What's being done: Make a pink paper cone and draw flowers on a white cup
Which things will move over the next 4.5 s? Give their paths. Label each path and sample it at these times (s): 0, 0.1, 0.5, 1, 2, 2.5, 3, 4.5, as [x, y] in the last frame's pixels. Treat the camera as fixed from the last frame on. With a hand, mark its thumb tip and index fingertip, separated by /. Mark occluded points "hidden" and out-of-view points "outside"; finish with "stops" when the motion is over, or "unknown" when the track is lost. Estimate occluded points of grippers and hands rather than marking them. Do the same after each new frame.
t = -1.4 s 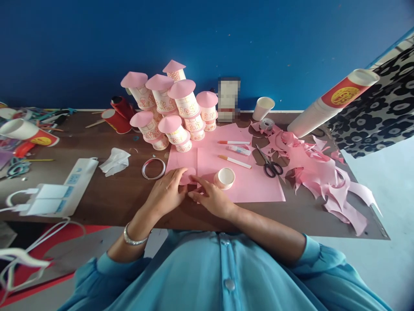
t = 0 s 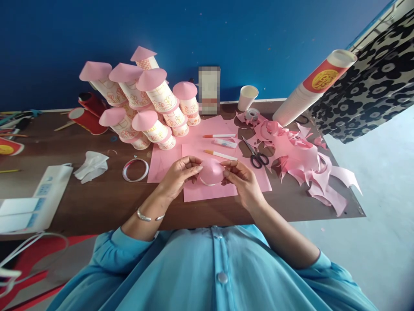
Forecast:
white paper cup: [211, 180] [211, 180] [211, 180] [211, 180] [211, 162] [204, 149] [201, 153] hidden
pink paper cone: [211, 170] [211, 170] [212, 171] [211, 171] [213, 148] [205, 136] [207, 140] [202, 143]
left hand: [205, 168]/[201, 164] [205, 168]/[201, 164] [205, 168]/[202, 164] [203, 166]/[200, 164] [214, 166]/[205, 148] [212, 152]/[212, 137] [218, 161]/[215, 143] unknown
right hand: [223, 170]/[221, 165] [223, 170]/[221, 165] [222, 171]/[220, 165] [223, 169]/[221, 165] [208, 167]/[213, 145] [204, 153]/[208, 137] [208, 146]/[200, 121] [200, 146]/[197, 126]

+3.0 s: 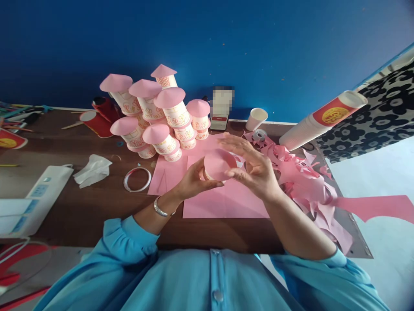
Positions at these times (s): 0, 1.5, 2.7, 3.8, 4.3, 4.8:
white paper cup: [211, 175] hidden [207, 189] hidden hidden hidden
pink paper cone: [219, 163] [214, 167] [208, 178] [215, 178] stops
right hand: [223, 173]/[216, 145] [212, 170]/[211, 149] [213, 184]/[213, 167] [228, 175]/[221, 167] [232, 168]/[227, 164] [231, 168]/[226, 164]

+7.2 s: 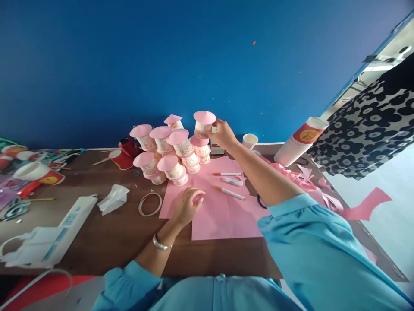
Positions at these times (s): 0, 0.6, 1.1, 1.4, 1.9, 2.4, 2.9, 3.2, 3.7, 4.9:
white paper cup: [204, 129] [197, 137] stops
pink paper cone: [204, 117] [195, 127] stops
pink paper sheet with cutouts: [225, 210] [225, 210] [225, 210] [225, 210] [225, 210] [225, 210] [225, 210] [225, 210] [238, 213] [229, 221]
white marker with orange cap: [230, 193] [230, 193] [230, 193] [230, 193] [227, 190] [226, 191] [232, 181] [235, 180] [236, 179] [255, 181]
left hand: [199, 197]/[204, 195] [199, 197]/[204, 195] [199, 196]/[203, 195] [199, 197]/[203, 195] [199, 196]/[202, 195] [199, 195]/[202, 193] [202, 197]/[199, 186] [200, 196]/[203, 188] [215, 190]/[209, 181] [194, 204]/[190, 204]
right hand: [200, 133]/[205, 127] [193, 140]/[200, 136] [200, 143]/[200, 129] [214, 154]/[213, 142] [232, 186]/[228, 186] [227, 192]/[224, 184] [241, 183]/[234, 178] [242, 183]/[233, 178] [245, 183]/[237, 179] [243, 190]/[236, 176]

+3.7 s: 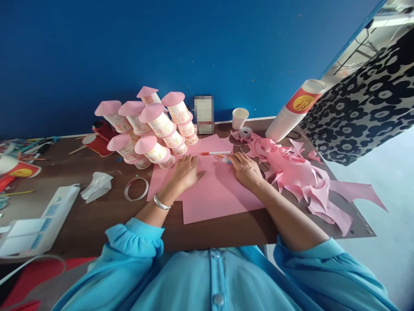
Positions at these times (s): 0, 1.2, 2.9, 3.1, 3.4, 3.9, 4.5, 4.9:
pink paper sheet with cutouts: [219, 192] [208, 201] [187, 204] [195, 204] [215, 210] [214, 201] [194, 185] [195, 184]
white marker with orange cap: [222, 157] [242, 157] stops
left hand: [203, 171]/[197, 162] [181, 186]/[178, 186] [175, 199]/[182, 187] [195, 206]/[196, 193] [180, 210]/[198, 209] [195, 193]/[198, 207] [188, 193]/[192, 197] [193, 196]/[195, 198]
right hand: [234, 162]/[226, 158] [232, 169]/[224, 155] [211, 226]/[209, 195] [211, 230]/[207, 199] [242, 214]/[231, 206] [243, 187]/[228, 189] [229, 193]/[225, 193] [223, 204]/[216, 200]

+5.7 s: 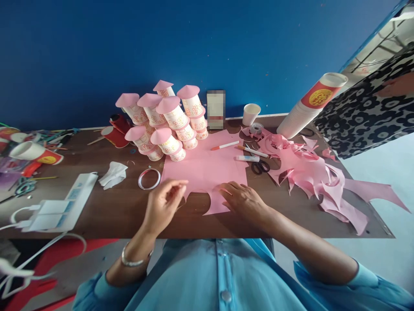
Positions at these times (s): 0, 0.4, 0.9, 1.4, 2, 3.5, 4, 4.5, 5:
pink paper sheet with cutouts: [206, 175] [213, 184] stops
white marker with red cap: [225, 145] [225, 145] [225, 145] [225, 145] [225, 145] [224, 149] [221, 151] [214, 149] [214, 148]
left hand: [184, 186]/[187, 182] [162, 140]/[165, 127] [170, 129]/[173, 120] [196, 163]/[201, 154] [209, 183]/[215, 175] [212, 154]/[213, 153] [208, 152]/[208, 151] [203, 148]/[202, 148] [205, 152]/[203, 148]
right hand: [225, 200]/[220, 196] [224, 198]/[220, 193] [225, 197]/[220, 191] [225, 195]/[221, 190] [236, 169]/[232, 165] [244, 157]/[240, 154] [239, 155]/[237, 149] [240, 155]/[240, 147] [242, 155]/[239, 152]

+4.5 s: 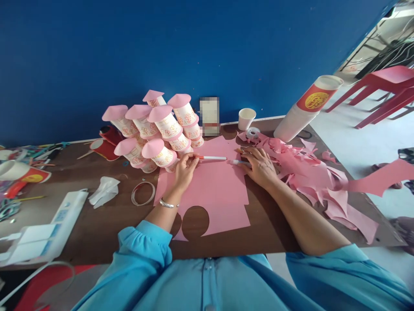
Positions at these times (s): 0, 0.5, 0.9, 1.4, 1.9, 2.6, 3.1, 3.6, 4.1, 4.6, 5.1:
white marker with orange cap: [239, 151] [239, 151] [239, 151] [239, 151] [248, 154] [232, 168] [226, 181] [220, 177] [218, 180] [217, 181] [224, 182]
left hand: [199, 158]/[198, 157] [201, 161]/[199, 156] [202, 161]/[201, 156] [203, 163]/[202, 158] [202, 164]/[202, 160] [217, 171]/[218, 161] [210, 177]/[212, 183] [205, 175]/[206, 171] [202, 173]/[199, 187] [200, 172]/[198, 187] [207, 175]/[208, 185]
right hand: [239, 162]/[238, 153] [240, 162]/[237, 158] [239, 162]/[237, 160] [243, 159]/[240, 154] [255, 155]/[252, 154] [235, 165]/[231, 163] [232, 172]/[227, 169] [229, 175]/[223, 169] [229, 173]/[220, 172] stops

